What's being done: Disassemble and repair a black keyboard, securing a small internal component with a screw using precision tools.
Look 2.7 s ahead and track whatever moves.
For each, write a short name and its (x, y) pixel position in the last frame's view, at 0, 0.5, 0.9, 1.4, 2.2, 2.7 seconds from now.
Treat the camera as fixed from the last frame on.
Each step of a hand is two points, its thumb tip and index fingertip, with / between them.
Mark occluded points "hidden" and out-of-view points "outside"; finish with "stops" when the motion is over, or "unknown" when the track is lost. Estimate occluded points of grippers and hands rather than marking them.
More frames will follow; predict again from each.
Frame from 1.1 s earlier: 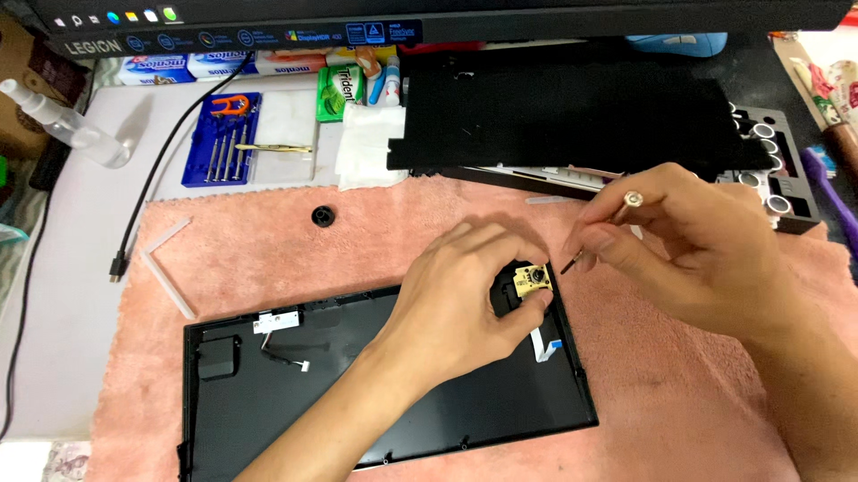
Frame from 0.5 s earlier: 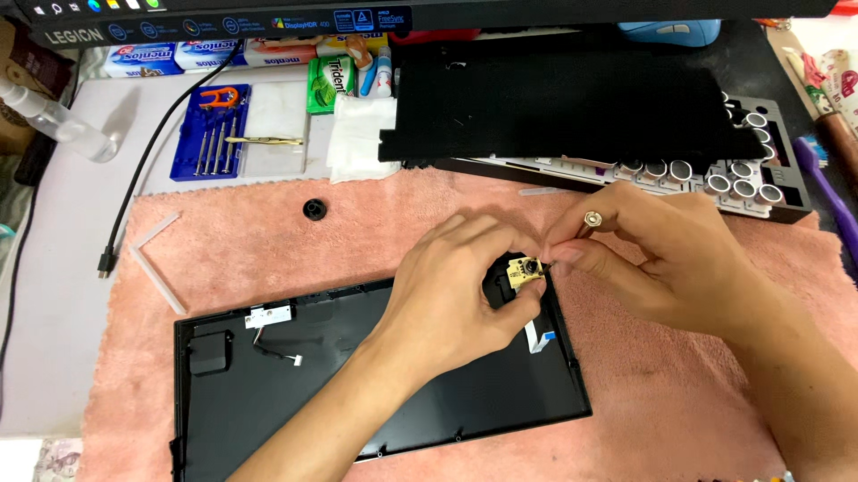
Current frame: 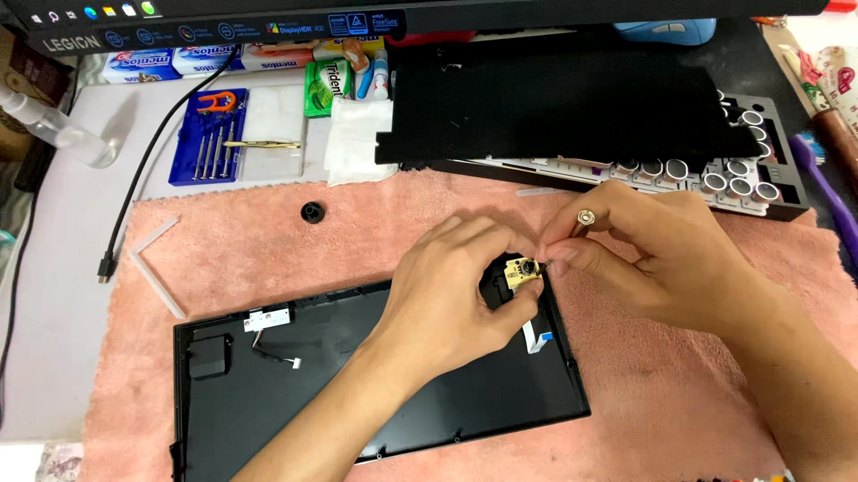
left hand: (531, 286)/(535, 258) (534, 287)/(532, 258) (533, 287)/(532, 261) (558, 290)/(542, 261) (569, 293)/(560, 268) (565, 272)/(538, 267)
right hand: (558, 246)/(552, 241) (561, 230)/(557, 229) (549, 269)/(562, 249) (514, 239)/(611, 267) (571, 253)/(555, 247) (537, 277)/(575, 257)

